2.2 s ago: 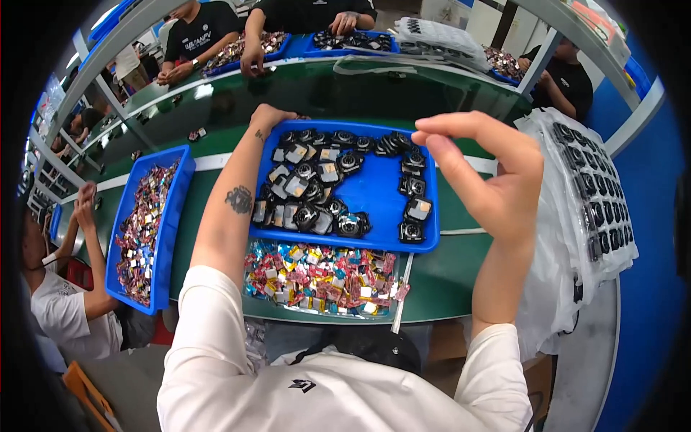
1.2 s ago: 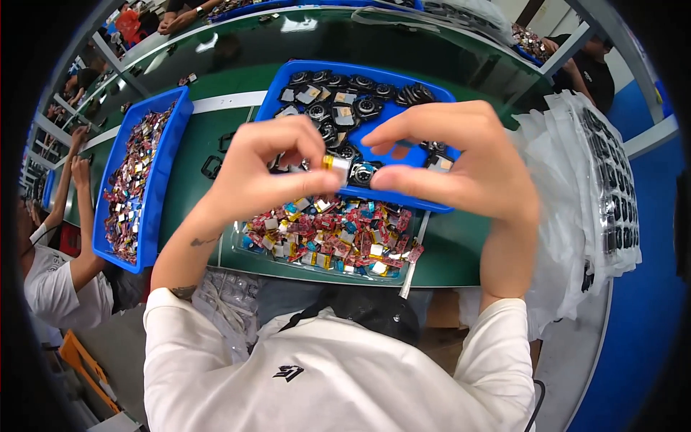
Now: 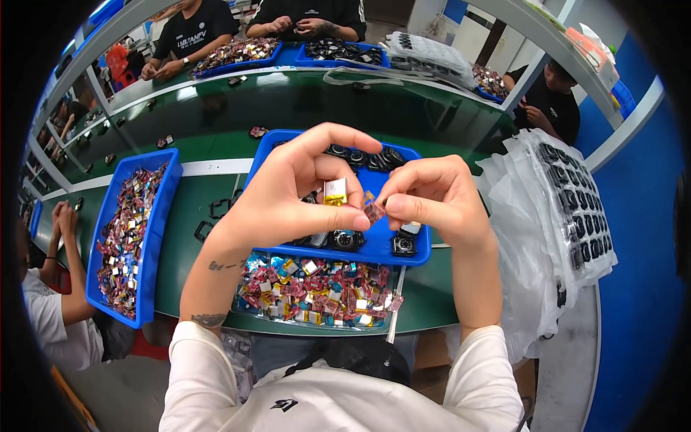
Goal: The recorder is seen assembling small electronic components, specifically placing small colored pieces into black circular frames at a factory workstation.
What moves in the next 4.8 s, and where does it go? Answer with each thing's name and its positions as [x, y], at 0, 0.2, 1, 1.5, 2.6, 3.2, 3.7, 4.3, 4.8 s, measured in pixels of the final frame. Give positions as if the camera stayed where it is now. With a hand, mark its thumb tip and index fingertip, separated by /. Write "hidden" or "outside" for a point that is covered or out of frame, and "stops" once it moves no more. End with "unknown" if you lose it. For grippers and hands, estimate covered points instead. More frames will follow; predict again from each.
red circuit board with battery: [370, 208] [358, 199] [338, 181] [330, 174] [309, 162] [298, 154] [320, 176] [320, 173] [357, 166]
black watch case: hidden hidden hidden hidden hidden [355, 179] [357, 172] [356, 176] [374, 166]
left hand: [368, 225]/[375, 146] [352, 213]/[372, 175] [357, 192]/[355, 178] [360, 180]/[356, 175] [345, 161]/[342, 160] [334, 147]/[332, 149] [349, 173]/[341, 177] [342, 167]/[338, 170] [352, 171]/[350, 168]
right hand: [395, 197]/[384, 196] [385, 203]/[375, 197] [384, 162]/[378, 163] [389, 164]/[381, 171] [354, 235]/[358, 218] [359, 176]/[359, 168] [354, 178]/[345, 152] [354, 172]/[343, 155] [379, 154]/[375, 142]

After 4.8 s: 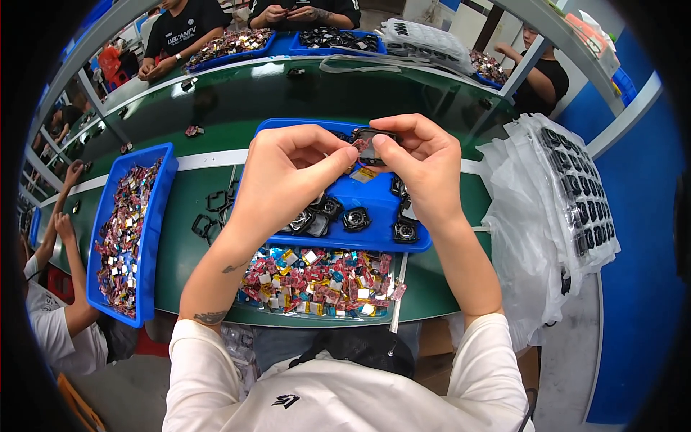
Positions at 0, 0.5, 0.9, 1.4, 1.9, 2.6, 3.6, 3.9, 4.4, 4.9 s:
red circuit board with battery: [355, 147] [371, 145] [385, 139] [423, 120] [296, 116] [284, 115] stops
black watch case: [374, 147] [379, 148] [392, 142] [425, 124] [294, 116] [301, 123] stops
red circuit board with battery: hidden hidden hidden hidden hidden hidden [360, 175] [347, 168] [343, 164] [337, 164]
red circuit board with battery: hidden hidden hidden hidden hidden hidden [368, 204] [357, 186] [339, 181] [334, 197]
left hand: [350, 155]/[348, 152] [355, 149]/[346, 146] [368, 149]/[364, 143] [386, 134]/[384, 131] [290, 119]/[276, 110] [310, 274]/[315, 265] [349, 176]/[348, 167] [330, 175]/[322, 173] [331, 160]/[318, 160] [331, 163]/[321, 158]
right hand: [378, 137]/[373, 125] [376, 147]/[378, 128] [379, 138]/[382, 126] [398, 126]/[400, 116] [405, 125]/[409, 104] [372, 146]/[372, 141] [370, 169]/[347, 163] [359, 166]/[354, 157] [349, 190]/[347, 158] [352, 184]/[349, 170]

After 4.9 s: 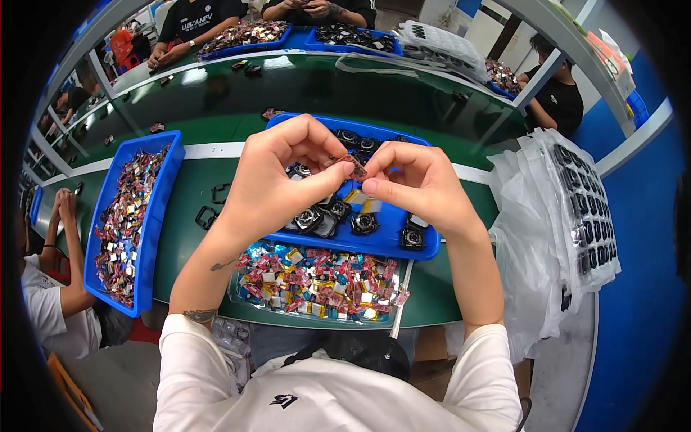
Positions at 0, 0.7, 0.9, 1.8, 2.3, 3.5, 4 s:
red circuit board with battery: [353, 167] [336, 180] [325, 169] [322, 174] [327, 179] [313, 171] [330, 174]
black watch case: [364, 222] [364, 222] [364, 222] [364, 222] [364, 222] [361, 178] [362, 163]
red circuit board with battery: [346, 200] [339, 219] [337, 225] stops
left hand: [347, 166]/[337, 160] [351, 189]/[350, 165] [348, 172]/[342, 166] [350, 178]/[347, 172] [358, 172]/[357, 169] [338, 157]/[335, 160] [347, 162]/[347, 161]
right hand: [366, 189]/[363, 174] [369, 182]/[361, 162] [369, 178]/[360, 166] [374, 170]/[375, 160] [379, 175]/[378, 182] [358, 185]/[356, 159] [370, 159]/[364, 139]

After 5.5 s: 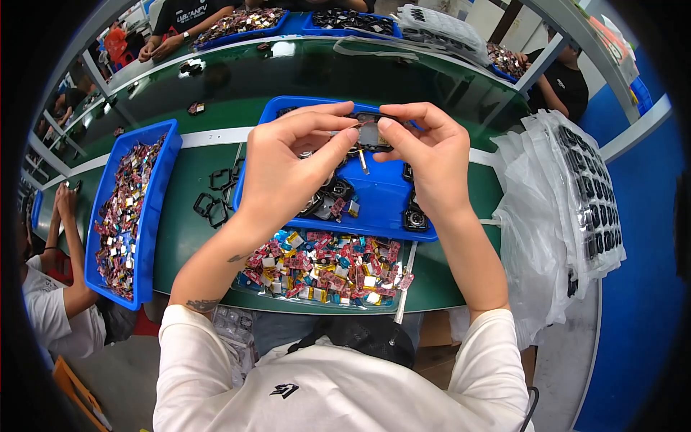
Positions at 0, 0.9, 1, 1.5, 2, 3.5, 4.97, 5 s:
red circuit board with battery: [348, 132] [401, 134] [414, 120] [328, 94] [270, 87] stops
black watch case: [371, 133] [405, 129] [409, 121] [325, 93] [270, 89] stops
red circuit board with battery: hidden hidden hidden hidden hidden [341, 257] [400, 143] [401, 139]
left hand: [352, 134]/[353, 124] [355, 146]/[350, 140] [354, 138]/[348, 133] [315, 95]/[301, 92] [328, 188]/[337, 177] [343, 270]/[335, 249] [384, 151]/[385, 134] [383, 151]/[388, 138]
right hand: [384, 120]/[384, 109] [376, 136]/[386, 128] [383, 128]/[391, 123] [417, 108]/[417, 107] [412, 112]/[407, 114] [378, 149]/[380, 146] [413, 134]/[398, 122] [415, 132]/[399, 120]

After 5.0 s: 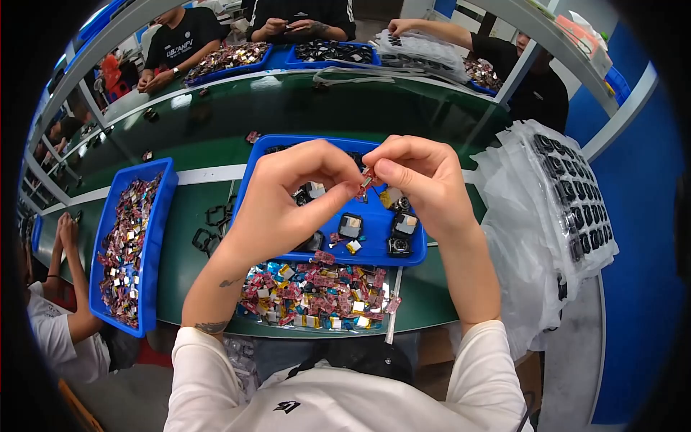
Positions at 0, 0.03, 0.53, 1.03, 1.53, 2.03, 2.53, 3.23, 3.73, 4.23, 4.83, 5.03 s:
red circuit board with battery: [366, 179] [366, 175] [346, 179] [317, 187] [312, 187] [300, 171] [295, 172] [305, 174] [305, 175] [305, 177] [349, 167] [353, 170]
black watch case: [350, 226] [350, 226] [350, 226] [350, 226] [350, 226] [346, 227] [340, 170] [343, 172] [341, 173] [343, 179] [364, 162] [364, 165]
left hand: [352, 187]/[352, 172] [351, 188]/[355, 175] [337, 188]/[341, 170] [349, 192]/[344, 183] [352, 185]/[351, 185] [334, 173]/[334, 169] [327, 166]/[326, 165] [328, 167]/[327, 163] unknown
right hand: [377, 170]/[363, 160] [378, 167]/[363, 158] [373, 168]/[375, 157] [370, 165]/[380, 170] [377, 167]/[376, 188] [351, 229]/[346, 205] [342, 176]/[340, 152] [341, 178]/[342, 159] [339, 180]/[340, 159] [345, 176]/[342, 160] [367, 154]/[369, 139] [365, 164]/[368, 152]

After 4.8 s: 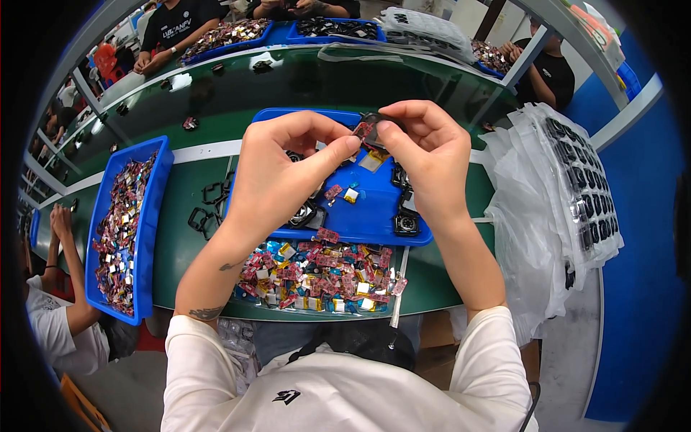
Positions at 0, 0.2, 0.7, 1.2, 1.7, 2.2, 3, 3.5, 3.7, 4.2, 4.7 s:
red circuit board with battery: [363, 132] [367, 135] [349, 86] [292, 104] [286, 105] stops
black watch case: [377, 130] [377, 133] [354, 92] [287, 105] [277, 105] [249, 106] stops
red circuit board with battery: [327, 235] [327, 235] [327, 235] [327, 235] [325, 231] [369, 145] [379, 154] [371, 141] [366, 136] [340, 147] [326, 140]
left hand: [351, 147]/[344, 141] [359, 143]/[353, 142] [341, 89]/[337, 94] [290, 101]/[278, 99] [321, 238]/[321, 224] [368, 169]/[362, 145] [367, 170]/[348, 152] [351, 158]/[345, 133] [358, 152]/[341, 148] [359, 148]/[354, 134] [358, 146]/[359, 142]
right hand: [380, 123]/[381, 107] [376, 134]/[379, 121] [392, 118]/[394, 96] [415, 109]/[413, 94] [361, 186]/[365, 170] [390, 147]/[386, 139] [390, 147]/[382, 96] [386, 135]/[383, 98] [390, 126]/[397, 93] [392, 124]/[384, 118] [391, 150]/[383, 158]

